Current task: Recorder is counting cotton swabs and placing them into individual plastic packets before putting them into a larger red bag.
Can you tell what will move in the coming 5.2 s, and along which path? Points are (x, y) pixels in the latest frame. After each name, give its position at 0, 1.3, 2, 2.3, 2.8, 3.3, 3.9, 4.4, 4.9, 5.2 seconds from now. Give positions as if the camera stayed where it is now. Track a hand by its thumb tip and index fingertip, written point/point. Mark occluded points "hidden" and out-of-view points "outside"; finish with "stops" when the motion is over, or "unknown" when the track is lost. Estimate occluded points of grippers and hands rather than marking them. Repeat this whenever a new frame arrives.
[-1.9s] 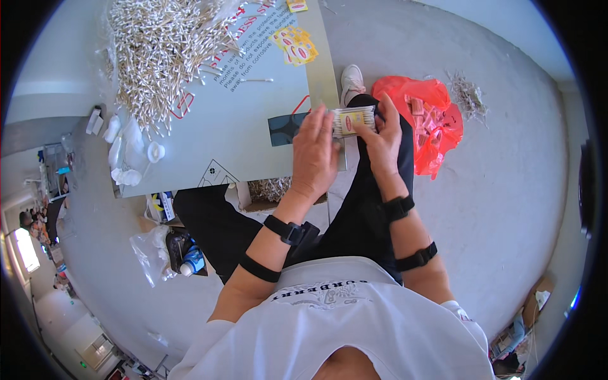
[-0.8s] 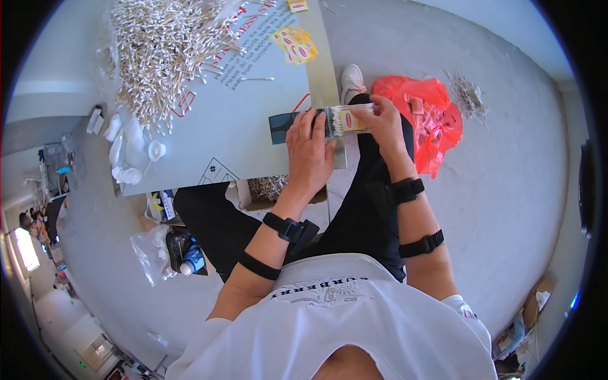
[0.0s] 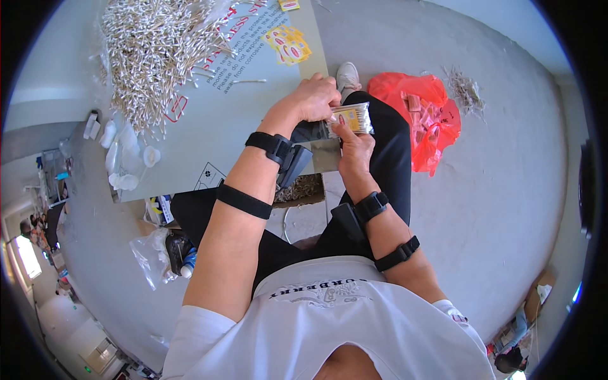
clear packet of cotton swabs with yellow label: (350, 120) (362, 115) (319, 138) (300, 140) (300, 142) (296, 139) (294, 137) (298, 137) stops
left hand: (331, 121)/(331, 111) (332, 116)/(342, 101) (304, 147)/(307, 145) (289, 142)/(289, 139) (297, 142)/(293, 139) (285, 138)/(285, 134) (287, 137)/(286, 132) (282, 134)/(283, 132) (298, 133)/(295, 128) (302, 133)/(299, 129)
right hand: (333, 122)/(340, 115) (364, 100)/(369, 100) (329, 114)/(320, 125) (304, 147)/(300, 131) (304, 139)/(307, 136) (306, 135)/(309, 132) (302, 137)/(301, 130) (314, 130)/(315, 129) (306, 135)/(303, 125) (305, 132)/(305, 130)

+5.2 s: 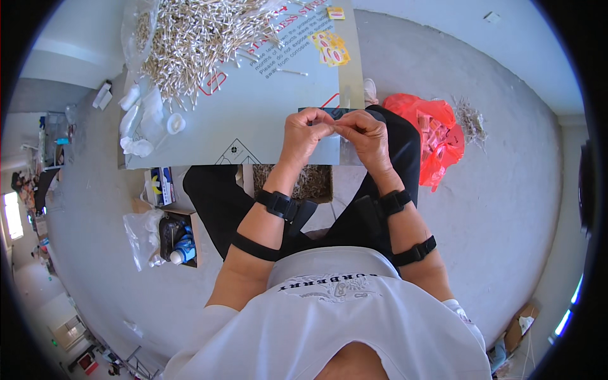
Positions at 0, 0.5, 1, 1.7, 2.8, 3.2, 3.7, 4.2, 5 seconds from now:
clear packet of cotton swabs with yellow label: (332, 131) (330, 127) (329, 125) (326, 125) (332, 128) (333, 129) (333, 124) (330, 128) (345, 129)
left hand: (334, 127)/(332, 123) (319, 126)/(321, 120) (315, 124)/(317, 121) (310, 124)/(313, 123) (322, 126)/(325, 123) (321, 125)/(323, 124) (321, 122)/(319, 119) (320, 122)/(319, 120) (302, 112)/(312, 130)
right hand: (338, 126)/(338, 124) (341, 128)/(341, 124) (341, 125)/(344, 123) (339, 126)/(342, 127) (336, 126)/(340, 123) (343, 123)/(347, 120) (346, 119)/(349, 117) (335, 127)/(338, 123) (357, 141)/(362, 137)

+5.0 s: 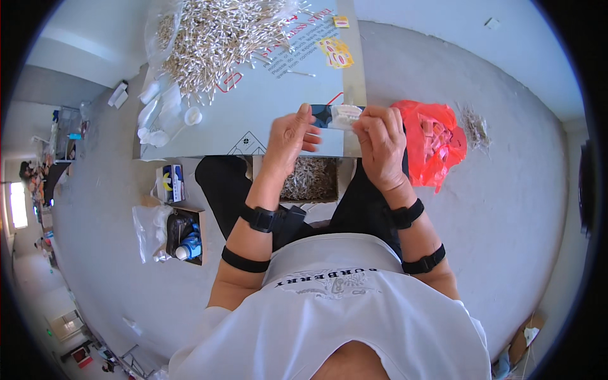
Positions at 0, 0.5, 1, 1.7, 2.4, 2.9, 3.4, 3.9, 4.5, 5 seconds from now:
clear packet of cotton swabs with yellow label: (345, 117) (346, 132) (344, 154) (343, 154) (343, 155) (342, 153) (346, 151) (345, 148) (349, 150) (344, 139)
left hand: (307, 104)/(317, 124) (343, 142)/(334, 123) (368, 171)/(356, 143) (362, 171)/(350, 141) (363, 168)/(351, 147) (355, 168)/(350, 144) (349, 161)/(346, 138) (352, 156)/(346, 134) (342, 158)/(351, 138) (344, 150)/(339, 126)
right hand: (356, 129)/(360, 124) (341, 154)/(348, 127) (346, 163)/(348, 140) (351, 159)/(350, 140) (346, 163)/(344, 142) (339, 164)/(345, 140) (344, 159)/(347, 137) (345, 154)/(348, 139) (355, 132)/(338, 130) (343, 151)/(346, 133)

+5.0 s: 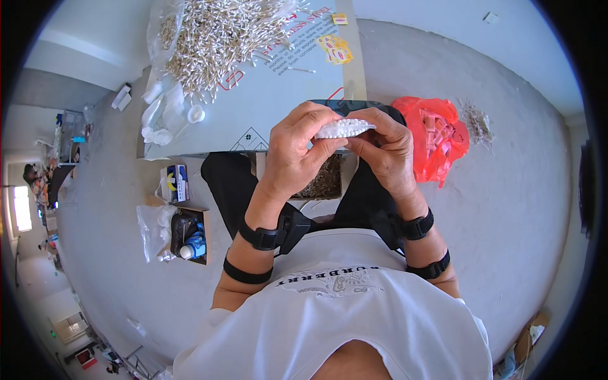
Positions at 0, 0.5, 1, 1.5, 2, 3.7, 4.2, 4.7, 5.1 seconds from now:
clear packet of cotton swabs with yellow label: (344, 129) (344, 136) (334, 120) (333, 128) (334, 132) (336, 134) (334, 129) (341, 129) (345, 130)
left hand: (344, 140)/(338, 116) (348, 144)/(343, 124) (339, 125)/(337, 113) (331, 123)/(335, 120) (332, 127)/(334, 128) (329, 138)/(328, 128) (331, 135)/(326, 122) (333, 134)/(335, 116) (342, 136)/(340, 118)
right hand: (344, 141)/(346, 123) (348, 146)/(350, 127) (344, 125)/(338, 113) (339, 125)/(336, 126) (338, 129)/(336, 130) (338, 138)/(338, 128) (340, 139)/(341, 124) (345, 141)/(350, 121) (350, 140)/(354, 120)

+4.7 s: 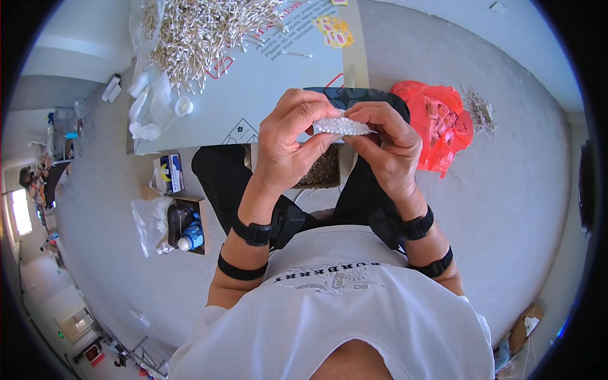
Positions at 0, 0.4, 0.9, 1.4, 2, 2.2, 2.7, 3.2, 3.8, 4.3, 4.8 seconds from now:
clear packet of cotton swabs with yellow label: (342, 126) (347, 129) (346, 131) (348, 129) (341, 134) (339, 135) (344, 136) (354, 117) (350, 131) stops
left hand: (333, 132)/(337, 114) (344, 136)/(342, 117) (340, 140)/(342, 123) (349, 139)/(344, 121) (334, 137)/(336, 120) (335, 143)/(335, 128) (334, 141)/(338, 123) (341, 147)/(351, 138) (369, 143)/(357, 120) (376, 152)/(367, 127) (363, 151)/(352, 122)
right hand: (346, 139)/(353, 118) (352, 141)/(358, 119) (353, 141)/(359, 121) (357, 135)/(359, 120) (351, 141)/(352, 123) (349, 143)/(349, 123) (352, 140)/(352, 126) (365, 118)/(347, 108) (346, 144)/(344, 118) stops

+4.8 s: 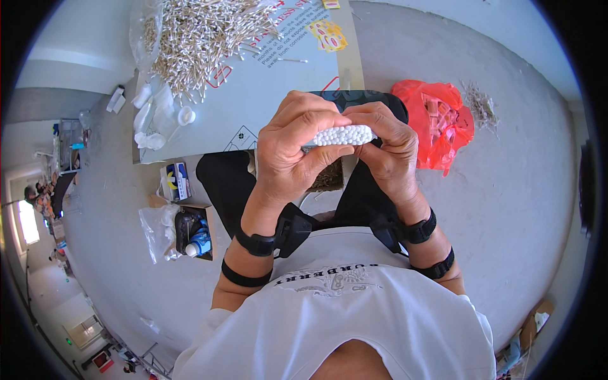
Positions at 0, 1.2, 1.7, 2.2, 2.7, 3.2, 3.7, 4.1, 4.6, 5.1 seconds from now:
clear packet of cotton swabs with yellow label: (342, 136) (349, 136) (345, 129) (349, 126) (347, 127) (344, 124) (345, 137) (345, 135) (349, 132) (348, 124)
left hand: (355, 151)/(342, 123) (335, 149)/(360, 132) (340, 138)/(334, 119) (342, 140)/(339, 122) (343, 142)/(329, 132) (337, 138)/(329, 122) (346, 142)/(335, 126) (343, 147)/(340, 124) (341, 137)/(339, 118) (342, 140)/(335, 131)
right hand: (342, 148)/(342, 121) (354, 113)/(345, 107) (346, 143)/(344, 118) (343, 138)/(348, 117) (334, 136)/(341, 123) (338, 142)/(346, 116) (349, 145)/(348, 124) (350, 146)/(350, 124) (350, 144)/(354, 123) (371, 113)/(363, 116)

